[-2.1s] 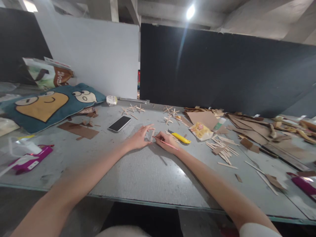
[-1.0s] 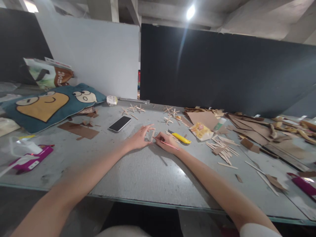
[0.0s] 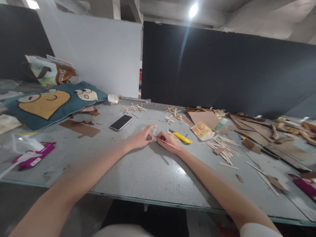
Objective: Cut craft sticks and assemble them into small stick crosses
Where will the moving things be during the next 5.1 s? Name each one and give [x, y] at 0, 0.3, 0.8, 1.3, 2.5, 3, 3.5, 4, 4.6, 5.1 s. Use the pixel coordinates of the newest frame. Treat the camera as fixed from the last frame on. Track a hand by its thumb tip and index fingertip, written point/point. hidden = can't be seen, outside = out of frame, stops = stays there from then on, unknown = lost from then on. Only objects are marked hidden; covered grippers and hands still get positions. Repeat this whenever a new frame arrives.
pink pencil: [168, 143] [168, 142] [167, 143] [167, 142] [165, 140] [164, 140] [164, 139] [166, 131] [168, 139] [170, 139]
short wooden craft stick: [154, 133] [154, 133] [154, 133] [154, 133] [156, 133] [156, 134] [156, 134] [158, 127] [153, 124] [155, 125]
left hand: [153, 142]/[157, 127] [153, 142]/[158, 128] [154, 141]/[157, 127] [153, 141]/[157, 127] [148, 134]/[154, 124] [147, 136]/[151, 127] [147, 133]/[151, 130] [159, 128]/[155, 133] [158, 126]/[155, 123] [158, 126]/[158, 127]
right hand: [157, 139]/[159, 140] [157, 138]/[158, 140] [157, 139]/[159, 140] [157, 138]/[158, 139] [160, 133]/[161, 134] [158, 134]/[159, 135] [158, 133]/[160, 135] [160, 124]/[160, 128] [159, 134]/[156, 129] [159, 134]/[157, 132]

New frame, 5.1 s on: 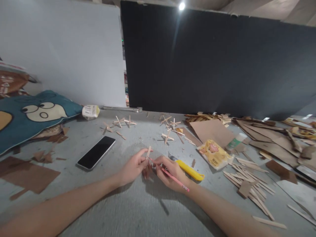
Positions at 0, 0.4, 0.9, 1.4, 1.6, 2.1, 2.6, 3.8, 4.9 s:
pink pencil: [173, 177] [172, 177] [172, 177] [173, 175] [173, 175] [170, 169] [169, 172] [169, 178] [168, 178]
short wooden craft stick: [149, 154] [149, 153] [150, 153] [148, 152] [148, 152] [153, 159] [151, 160] [149, 163] [149, 163]
left hand: [153, 159]/[154, 153] [153, 159]/[154, 154] [154, 159]/[154, 155] [153, 158]/[152, 155] [153, 158]/[151, 152] [154, 159]/[154, 163] [150, 155]/[148, 161] [146, 158]/[145, 161] [146, 158]/[147, 161]
right hand: [156, 168]/[153, 166] [157, 168]/[152, 165] [157, 167]/[153, 165] [158, 166]/[155, 164] [158, 166]/[154, 164] [158, 158]/[154, 159] [157, 160]/[155, 163] [160, 170]/[155, 174] [159, 171]/[156, 174]

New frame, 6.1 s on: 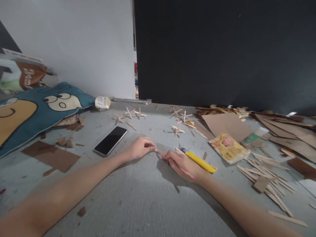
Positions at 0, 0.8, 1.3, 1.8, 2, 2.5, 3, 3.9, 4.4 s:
pink pencil: [178, 167] [178, 167] [177, 166] [177, 166] [177, 166] [177, 166] [178, 166] [180, 163] [175, 160]
right hand: [168, 158]/[165, 162] [169, 159]/[165, 162] [168, 159]/[165, 162] [168, 159]/[165, 161] [168, 159]/[165, 162] [168, 159]/[165, 162] [168, 159]/[165, 162] [171, 154]/[166, 154] [166, 157]/[160, 156]

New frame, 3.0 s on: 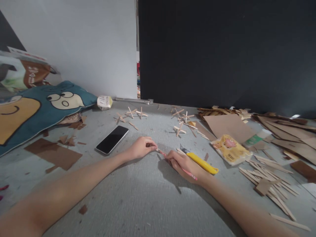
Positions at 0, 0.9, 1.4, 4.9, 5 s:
pink pencil: [180, 167] [181, 163] [176, 161] [175, 159] [174, 158]
right hand: [170, 159]/[166, 162] [172, 154]/[167, 154] [167, 156]/[162, 156] stops

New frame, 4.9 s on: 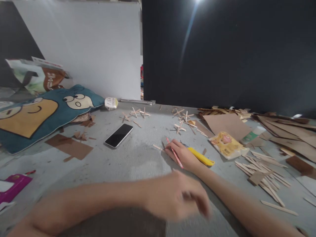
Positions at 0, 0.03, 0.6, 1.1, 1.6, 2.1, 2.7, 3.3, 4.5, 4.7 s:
pink pencil: [175, 153] [174, 152] [182, 159] [180, 160] [180, 160] [180, 160] [186, 155] [182, 153] [185, 158] [185, 159]
short wooden craft stick: [158, 147] [158, 147] [162, 150] [161, 149] [161, 149] [161, 149] [164, 148] [166, 156] [163, 155] [163, 155]
right hand: [167, 150]/[166, 151] [168, 150]/[165, 149] [170, 153]/[169, 155] [167, 155]/[169, 158] [168, 155]/[169, 159] [168, 154]/[170, 159] [172, 147]/[168, 148] [169, 150]/[170, 154] [168, 157]/[170, 160] [167, 156]/[171, 160]

